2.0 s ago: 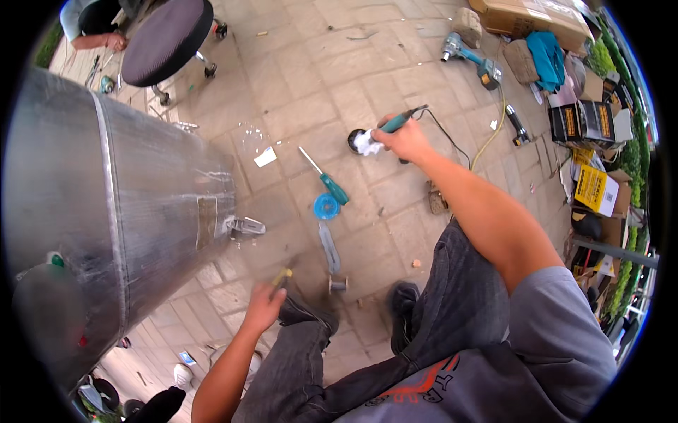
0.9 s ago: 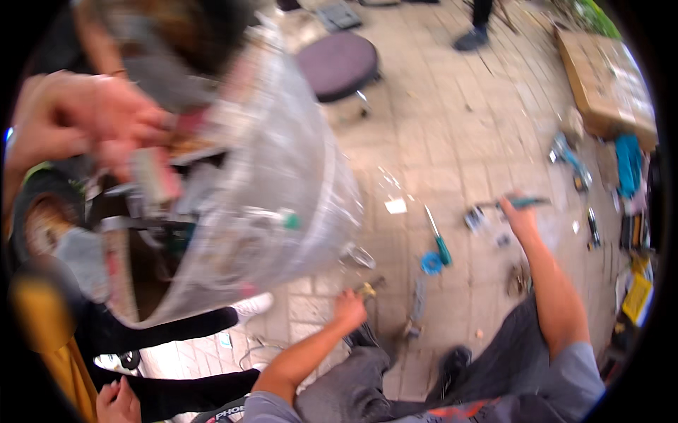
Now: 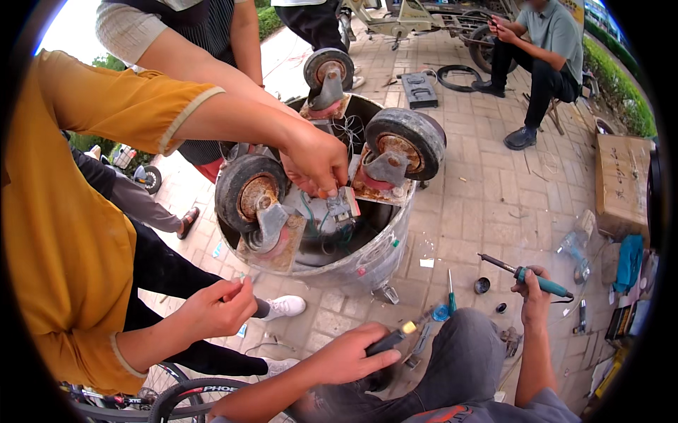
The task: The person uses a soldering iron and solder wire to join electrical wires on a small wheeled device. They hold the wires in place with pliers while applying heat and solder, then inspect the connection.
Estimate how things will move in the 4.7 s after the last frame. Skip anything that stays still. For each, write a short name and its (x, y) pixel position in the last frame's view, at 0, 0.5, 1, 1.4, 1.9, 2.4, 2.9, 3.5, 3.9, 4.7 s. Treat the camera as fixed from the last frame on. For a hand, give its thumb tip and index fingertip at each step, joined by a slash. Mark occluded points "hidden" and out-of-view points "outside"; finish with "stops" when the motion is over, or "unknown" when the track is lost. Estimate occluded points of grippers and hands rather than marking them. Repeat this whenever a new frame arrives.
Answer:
teal-handled soldering iron: (525, 276) (547, 280) (548, 291) (548, 295) (549, 297) (551, 300) (547, 298) stops
yellow and black pliers: (403, 332) (314, 307) (300, 312) (318, 329) (327, 325) (307, 323) (286, 289) (293, 264) (284, 264) (293, 258)
left hand: (396, 360)/(389, 345) (304, 338)/(305, 317) (283, 351)/(283, 320) (302, 362)/(304, 336) (310, 361)/(313, 334) (289, 361)/(290, 332) (273, 336)/(269, 307) (271, 303)/(269, 276) (263, 306)/(257, 273) (281, 299)/(268, 266)
right hand: (530, 271)/(528, 268) (555, 278)/(551, 272) (557, 290)/(554, 281) (557, 293)/(554, 283) (558, 294)/(554, 286) (560, 299)/(556, 289) (556, 295)/(553, 287) stops

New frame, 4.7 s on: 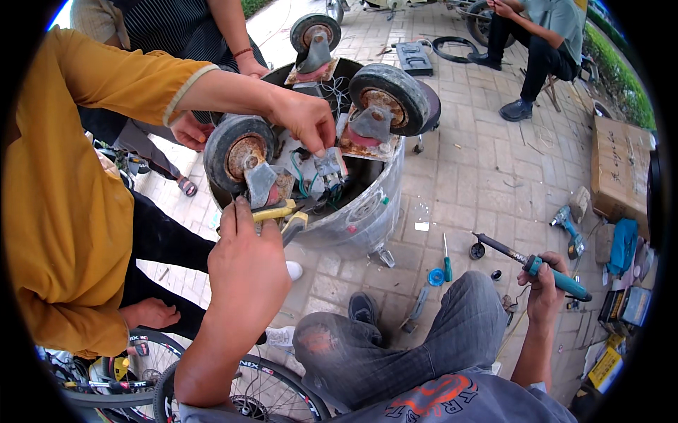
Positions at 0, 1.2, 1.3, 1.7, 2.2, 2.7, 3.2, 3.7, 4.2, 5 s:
teal-handled soldering iron: (536, 265) (535, 267) (534, 268) (535, 269) (534, 272) (469, 236) (424, 189) (420, 185) (423, 190) (422, 184)
yellow and black pliers: (287, 216) (288, 211) (290, 210) (295, 207) (299, 210) (300, 206) (300, 206) (303, 204) stops
left hand: (276, 257)/(262, 224) (272, 247)/(261, 225) (275, 247)/(264, 225) (280, 246)/(268, 222) (281, 245)/(272, 224) (276, 236)/(271, 232) (274, 239)/(269, 232) (274, 235)/(268, 228) stops
right hand: (545, 264)/(541, 256) (544, 265)/(540, 257) (542, 266)/(539, 257) (543, 269)/(541, 260) (543, 269)/(541, 257) (467, 247)/(478, 224) (404, 188)/(418, 182) (404, 181)/(412, 177) (415, 183)/(423, 181) (413, 175)/(418, 176)

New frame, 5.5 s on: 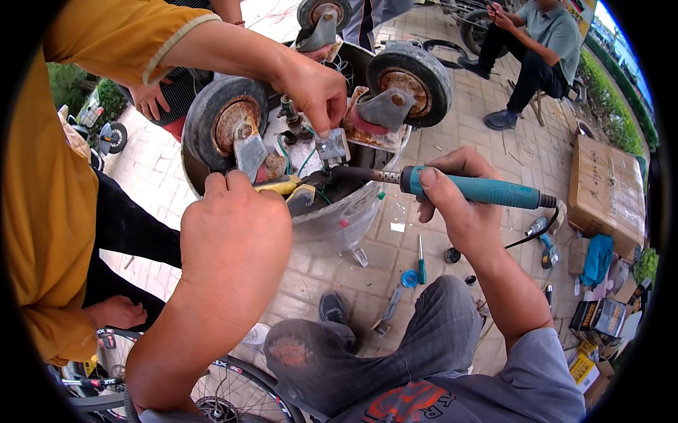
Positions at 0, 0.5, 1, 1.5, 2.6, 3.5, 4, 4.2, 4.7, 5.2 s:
teal-handled soldering iron: (432, 183) (431, 185) (429, 169) (428, 162) (439, 170) (434, 174) (423, 160) (422, 161) (416, 193) (416, 205)
right hand: (425, 173)/(430, 176) (419, 178)/(426, 180) (406, 160)/(419, 165) (403, 152)/(421, 163) (417, 164)/(432, 166) (412, 171)/(426, 163) (398, 168)/(406, 150) (398, 174)/(406, 150) (402, 202)/(411, 180) (405, 209)/(418, 190)

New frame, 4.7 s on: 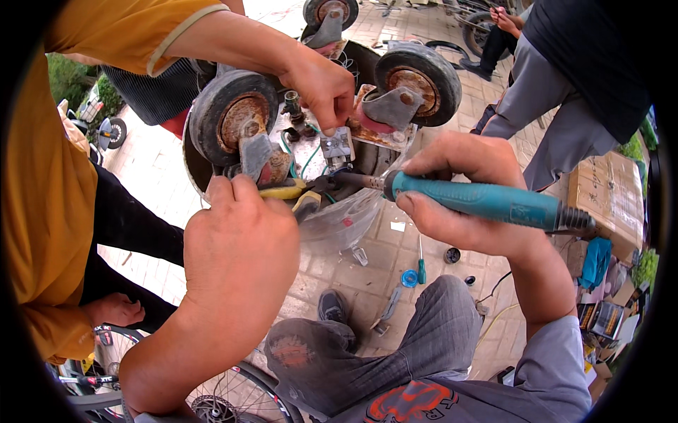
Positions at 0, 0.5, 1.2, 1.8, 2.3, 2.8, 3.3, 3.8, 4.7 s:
teal-handled soldering iron: (426, 191) (424, 203) (444, 195) (459, 207) (467, 219) (480, 230) (485, 237) (492, 244) (500, 250)
yellow and black pliers: (298, 195) (297, 195) (293, 190) (285, 197) (271, 199) (267, 193) (263, 192) (267, 191) (267, 189)
left hand: (261, 228)/(252, 220) (261, 229)/(252, 221) (254, 225)/(246, 219) (253, 235)/(245, 220) (235, 228)/(229, 199) (220, 205)/(221, 173) (216, 205)/(205, 174) (222, 207)/(210, 173) (228, 204)/(208, 175)
right hand: (412, 199)/(421, 178) (413, 207)/(426, 189) (437, 196)/(448, 184) (453, 210)/(463, 192) (466, 226)/(473, 204) (486, 235)/(489, 217) (492, 241)/(492, 223) (502, 247)/(500, 231) (511, 252)/(507, 239)

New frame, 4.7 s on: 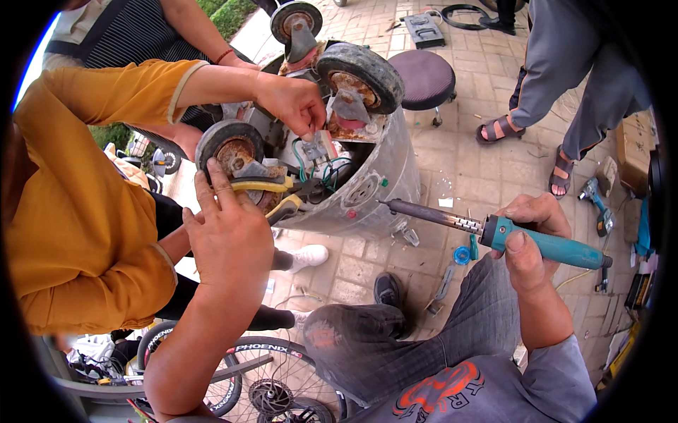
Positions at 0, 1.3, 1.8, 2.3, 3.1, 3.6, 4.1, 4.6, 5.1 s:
teal-handled soldering iron: (500, 234) (477, 219) (411, 213) (397, 189) (412, 194) (412, 190) (412, 184) (415, 172) (426, 175)
left hand: (247, 214)/(230, 194) (242, 227)/(234, 213) (245, 233)/(241, 221) (248, 232)/(243, 219) (255, 241)/(249, 223) (251, 231)/(246, 227) (251, 231)/(246, 227) (249, 231)/(245, 225) (248, 229)/(241, 218)
right hand: (508, 237)/(512, 219) (476, 232)/(489, 202) (405, 226)/(409, 196) (389, 198)/(399, 176) (419, 182)/(427, 188) (419, 175)/(428, 182) (418, 165)/(429, 176) (426, 149)/(436, 167) (437, 156)/(442, 169)

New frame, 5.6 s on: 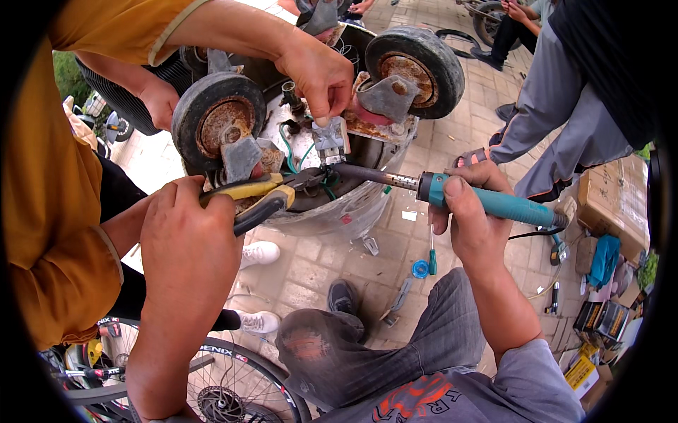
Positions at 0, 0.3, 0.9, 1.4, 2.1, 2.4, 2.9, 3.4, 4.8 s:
teal-handled soldering iron: (443, 190) (442, 179) (436, 177) (440, 178) (438, 176) (437, 176) (435, 173) (432, 168) (442, 165)
yellow and black pliers: (269, 192) (269, 192) (269, 190) (276, 185) (281, 180) (271, 185) (262, 187) (269, 183) (271, 182)
right hand: (450, 184)/(449, 184) (451, 164)/(451, 173) (442, 161)/(443, 167) (443, 163)/(446, 170) unknown

